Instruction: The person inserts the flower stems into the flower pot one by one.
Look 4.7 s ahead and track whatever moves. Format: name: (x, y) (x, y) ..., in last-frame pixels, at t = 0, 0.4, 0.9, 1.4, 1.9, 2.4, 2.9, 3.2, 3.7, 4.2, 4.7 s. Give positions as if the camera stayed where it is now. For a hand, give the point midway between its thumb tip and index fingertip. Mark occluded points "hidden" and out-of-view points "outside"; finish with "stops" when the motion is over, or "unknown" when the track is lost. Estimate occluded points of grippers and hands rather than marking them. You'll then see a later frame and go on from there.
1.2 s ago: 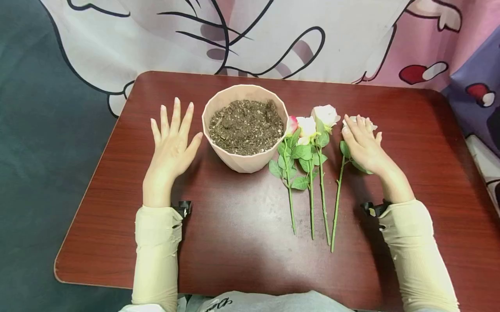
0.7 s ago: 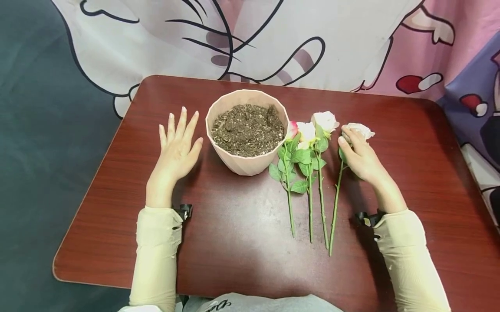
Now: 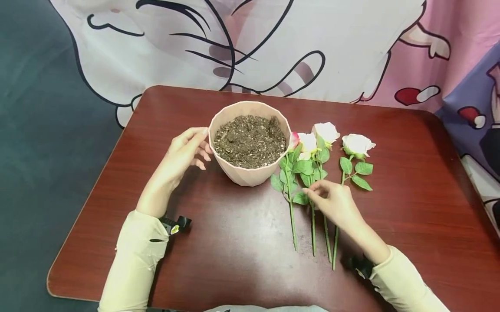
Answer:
pink and red rose: (288, 186) (288, 186) (288, 186) (290, 189) (307, 168) (353, 120) (371, 66) (340, 51) (292, 57) (259, 59) (248, 68)
right hand: (307, 192) (294, 205) (292, 222) (293, 218) (305, 204) (326, 169) (317, 118) (293, 100) (259, 102) (239, 115) (233, 121)

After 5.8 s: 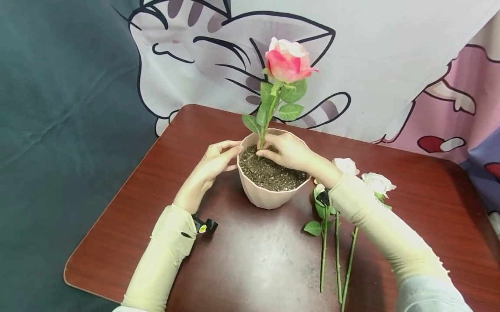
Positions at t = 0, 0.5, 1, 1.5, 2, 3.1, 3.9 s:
peach yellow rose: (326, 226) (326, 226) (326, 226) (326, 226) (326, 226) (326, 221) (351, 197)
right hand: (258, 151) (290, 134) (325, 168) (331, 228) (323, 248) (323, 250) (346, 234)

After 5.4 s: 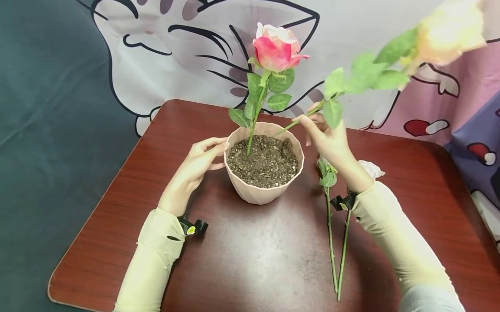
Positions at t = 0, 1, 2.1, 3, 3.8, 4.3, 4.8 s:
peach yellow rose: (359, 82) (284, 99) (274, 104) (278, 107) stops
right hand: (305, 114) (268, 140) (262, 148) (317, 140) (340, 210) (333, 235) (332, 237)

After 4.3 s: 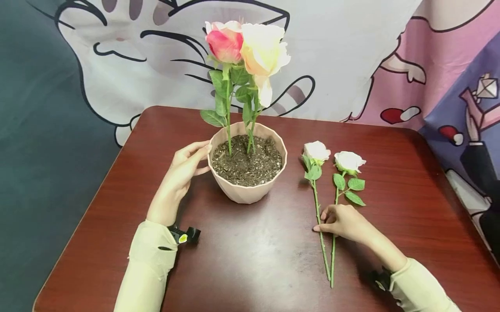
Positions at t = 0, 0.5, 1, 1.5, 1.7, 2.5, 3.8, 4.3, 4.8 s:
pale blush white rose: (317, 207) (318, 207) (319, 200) (332, 176) (340, 162) (386, 107) (284, 100) (216, 109) (190, 105)
right hand: (320, 226) (320, 228) (322, 228) (325, 211) (324, 201) (328, 152) (251, 149) (229, 154) (219, 152)

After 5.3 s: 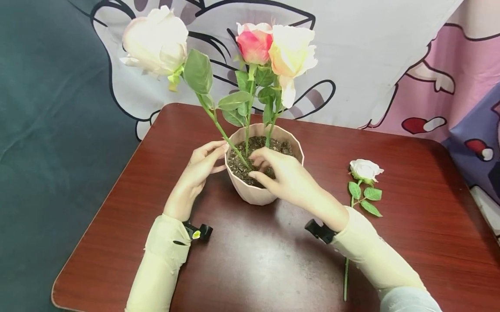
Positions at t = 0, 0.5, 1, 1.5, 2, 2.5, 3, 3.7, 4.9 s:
white rose: (352, 209) (352, 209) (352, 209) (352, 209) (358, 219) (360, 222) (364, 209) (379, 145) (323, 95)
right hand: (250, 166) (324, 161) (355, 203) (352, 228) (350, 234) (356, 238) (359, 218) (351, 179) (304, 130)

